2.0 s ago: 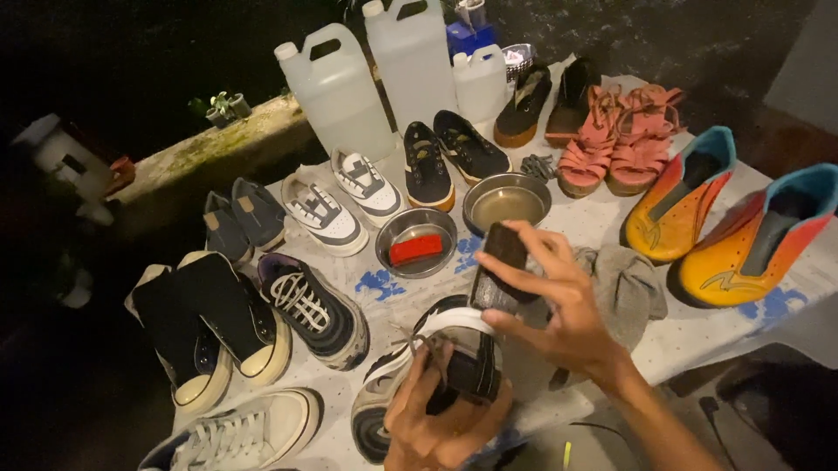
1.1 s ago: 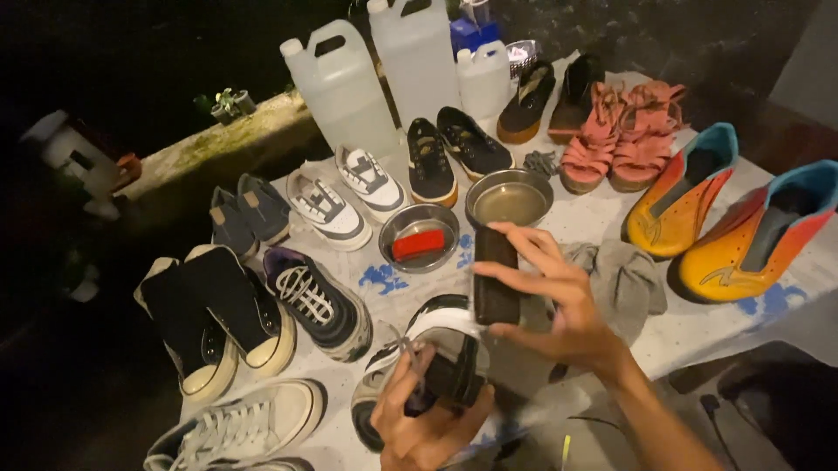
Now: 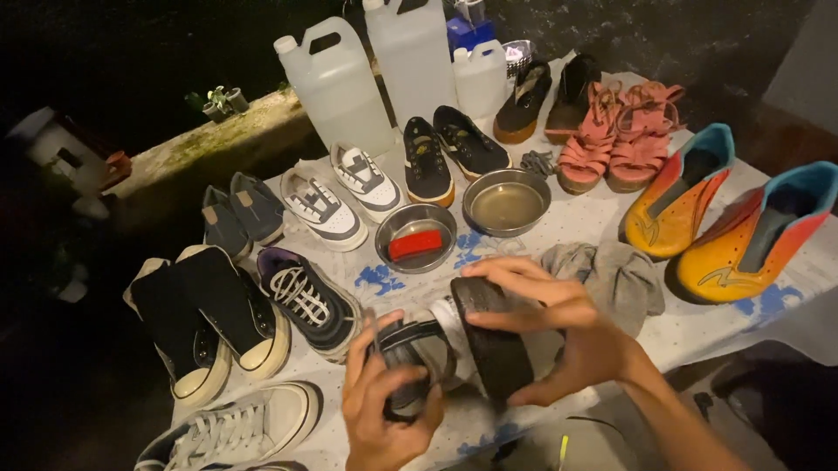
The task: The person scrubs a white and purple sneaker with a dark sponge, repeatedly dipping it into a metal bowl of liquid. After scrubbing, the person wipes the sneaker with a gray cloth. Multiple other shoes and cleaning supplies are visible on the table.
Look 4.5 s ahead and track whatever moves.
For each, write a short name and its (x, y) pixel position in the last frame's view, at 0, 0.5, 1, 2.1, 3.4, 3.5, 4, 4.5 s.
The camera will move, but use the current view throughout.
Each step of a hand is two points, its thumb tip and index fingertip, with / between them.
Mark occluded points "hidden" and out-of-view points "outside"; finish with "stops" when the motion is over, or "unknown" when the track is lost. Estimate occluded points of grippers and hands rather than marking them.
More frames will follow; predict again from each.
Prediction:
gray, white and purple sneaker: (426, 351) (448, 345) (464, 342) (462, 348) (407, 362) (402, 355) (422, 349) (431, 333)
dark scrubbing brush (sponge): (492, 338) (516, 309) (529, 300) (527, 314) (441, 336) (440, 344) (481, 309) (506, 273)
left hand: (436, 381)/(419, 372) (457, 338)/(460, 300) (481, 347)/(487, 309) (475, 352)/(481, 319) (378, 332)/(415, 307) (381, 323)/(417, 303) (397, 304)/(426, 297) (397, 285)/(424, 280)
right hand: (507, 400)/(470, 324) (511, 348)/(489, 288) (524, 335)/(495, 275) (524, 358)/(489, 294) (454, 361)/(417, 296) (453, 390)/(422, 303) (472, 345)/(462, 281) (481, 308)/(470, 261)

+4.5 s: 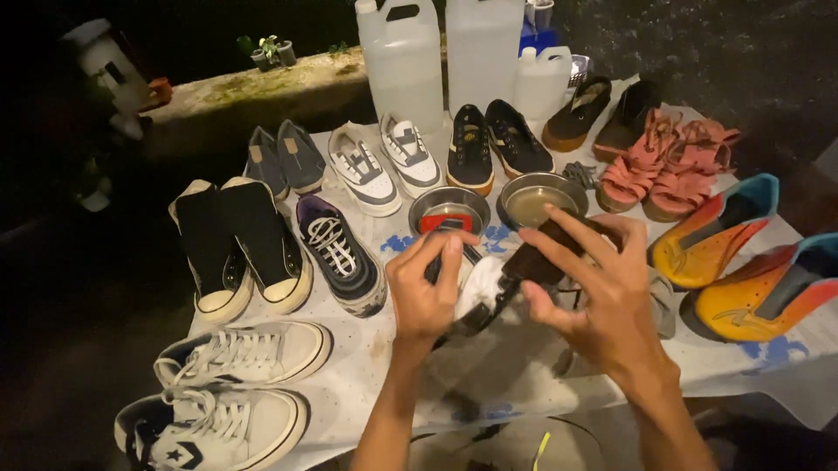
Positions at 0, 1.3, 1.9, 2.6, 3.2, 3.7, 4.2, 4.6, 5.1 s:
gray, white and purple sneaker: (474, 290) (467, 278) (460, 273) (462, 273) (479, 270) (484, 270) (488, 269) stops
dark scrubbing brush (sponge): (557, 251) (542, 261) (520, 272) (522, 269) (550, 265) (548, 271) (554, 261) (556, 260) (554, 267)
left hand: (455, 240)/(476, 243) (460, 224)/(479, 226) (446, 216)/(467, 222) (446, 218)/(467, 225) (468, 219)/(484, 221) (473, 219)/(487, 222) (476, 218)/(490, 218) (475, 219)/(491, 219) (483, 222)/(496, 223)
right hand: (523, 279)/(526, 233) (515, 296)/(524, 236) (486, 324)/(509, 259) (496, 312)/(518, 252) (515, 311)/(523, 252) (515, 315)/(520, 261) (534, 292)/(545, 232) (533, 302)/(542, 240) (532, 313)/(534, 250)

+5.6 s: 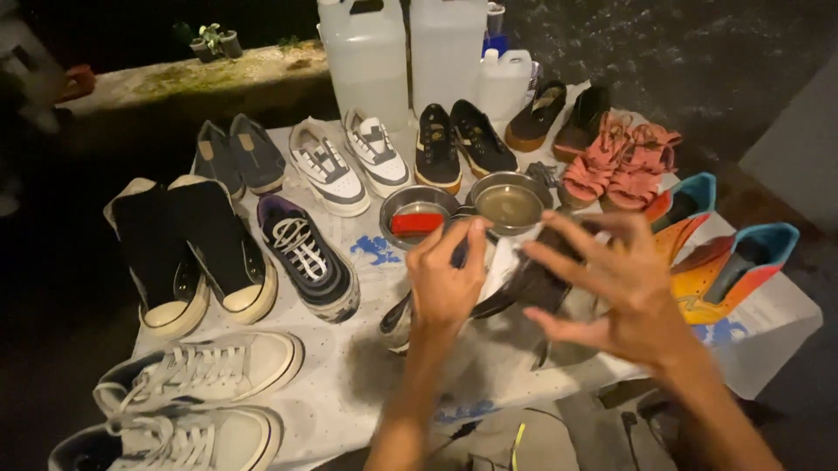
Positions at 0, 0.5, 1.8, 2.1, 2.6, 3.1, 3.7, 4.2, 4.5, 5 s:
gray, white and purple sneaker: (484, 272) (482, 273) (481, 268) (481, 269) (483, 263) (467, 277) (420, 299) (403, 303) stops
dark scrubbing brush (sponge): (546, 267) (547, 271) (539, 279) (531, 288) (533, 284) (536, 262) (485, 258) (467, 258) (470, 257) (479, 258)
left hand: (477, 223)/(486, 219) (476, 222)/(485, 219) (468, 216)/(480, 219) (469, 217)/(480, 218) (467, 215)/(481, 215) (458, 226)/(471, 224) (390, 257)/(416, 258) (378, 256)/(405, 252) stops
right hand: (525, 312)/(532, 250) (526, 317)/(532, 253) (501, 322)/(516, 277) (494, 327)/(505, 287) (493, 317)/(511, 284) (526, 296)/(533, 237) (477, 283)/(468, 236) (455, 319)/(432, 250) (461, 317)/(439, 250) (469, 304)/(448, 251)

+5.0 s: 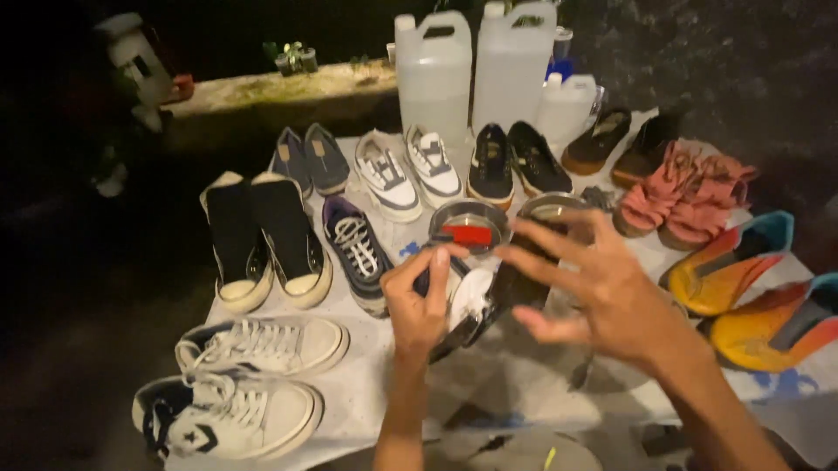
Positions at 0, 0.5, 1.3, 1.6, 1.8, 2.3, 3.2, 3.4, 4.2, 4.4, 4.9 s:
gray, white and purple sneaker: (458, 298) (465, 307) (473, 304) (469, 308) (474, 306) (471, 305) (476, 312) (481, 307) (482, 313) (488, 314) (497, 313)
dark scrubbing brush (sponge): (529, 266) (526, 283) (547, 259) (534, 284) (535, 271) (535, 279) (520, 289) (530, 289) (533, 300) (538, 274) (550, 273)
left hand: (441, 252)/(464, 256) (453, 260)/(475, 262) (459, 261)/(479, 262) (454, 261)/(478, 266) (459, 259)/(479, 265) (459, 260)/(481, 264) (459, 271)/(483, 267) (464, 267)/(488, 264) (466, 271)/(490, 274) (473, 273)/(495, 275) (485, 270)/(505, 270)
right hand: (515, 310)/(501, 254) (512, 330)/(494, 270) (525, 308)/(515, 245) (515, 331)/(506, 266) (517, 322)/(507, 260) (517, 330)/(509, 266) (508, 327)/(504, 259) (515, 344)/(508, 271) (520, 350)/(509, 282) (526, 314)/(523, 252) (526, 321)/(531, 256)

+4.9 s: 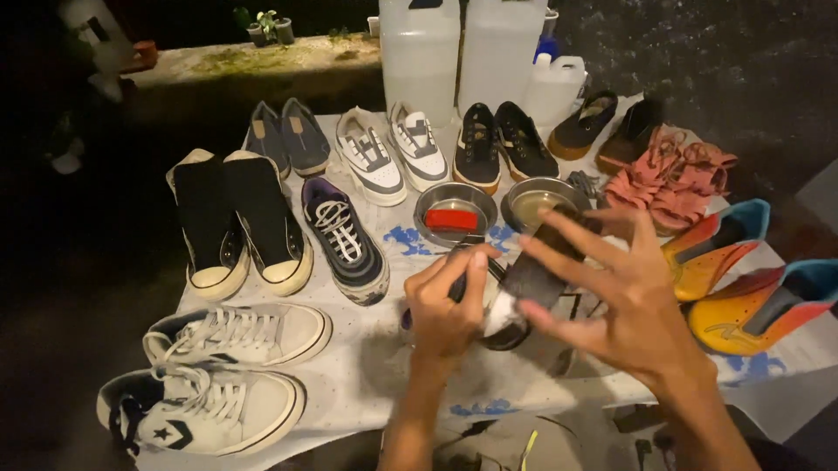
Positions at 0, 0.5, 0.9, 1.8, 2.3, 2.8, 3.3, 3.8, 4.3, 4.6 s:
gray, white and purple sneaker: (490, 301) (479, 297) (485, 320) (443, 374) (461, 348) (454, 374) (490, 314) (503, 315) (511, 320) (509, 323)
dark scrubbing brush (sponge): (546, 259) (534, 292) (532, 263) (500, 337) (517, 323) (501, 353) (575, 341) (560, 325) (566, 339) (562, 340)
left hand: (478, 256)/(497, 256) (465, 262)/(489, 258) (460, 285)/(483, 276) (401, 379)/(426, 361) (430, 376)/(446, 340) (443, 360)/(462, 356) (449, 316)/(458, 318) (490, 314)/(506, 312) (502, 314)/(520, 312) (500, 321)/(519, 317)
right hand: (519, 308)/(528, 242) (522, 350)/(513, 274) (524, 290)/(514, 242) (497, 382)/(516, 302) (529, 342)/(496, 307) (507, 378)/(488, 327) (615, 381)/(575, 319) (530, 349)/(545, 308) (541, 369)/(563, 318) (544, 362)/(551, 318)

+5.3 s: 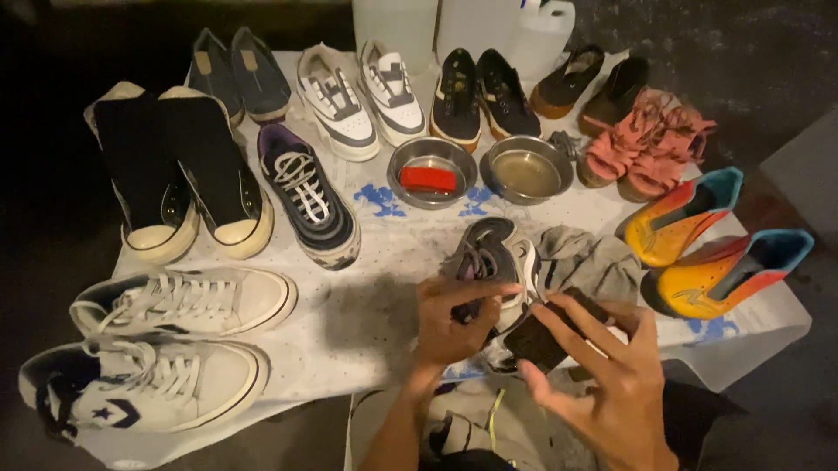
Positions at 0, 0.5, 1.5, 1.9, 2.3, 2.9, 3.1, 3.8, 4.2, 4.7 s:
gray, white and purple sneaker: (500, 285) (497, 288) (516, 276) (526, 272) (525, 273) (518, 273) (515, 272) (490, 274) (472, 277) (467, 276)
dark scrubbing brush (sponge): (553, 331) (558, 325) (590, 310) (590, 310) (591, 311) (583, 298) (560, 315) (545, 288) (525, 292) (514, 293)
left hand: (497, 293)/(516, 287) (505, 300)/(524, 304) (525, 265)/(548, 275) (535, 244)/(552, 256) (530, 236)/(547, 244) (509, 235)/(525, 248) (507, 235)/(523, 246) (466, 245)/(477, 254) (437, 261)/(453, 267) (420, 264)/(434, 271)
right hand: (524, 357)/(535, 307) (542, 351)/(556, 298) (562, 328)/(588, 290) (550, 340)/(592, 295) (550, 336)/(577, 294) (553, 324)/(578, 273) (528, 343)/(562, 293) (524, 319)/(545, 273) (503, 316)/(533, 274) (494, 319)/(517, 274)

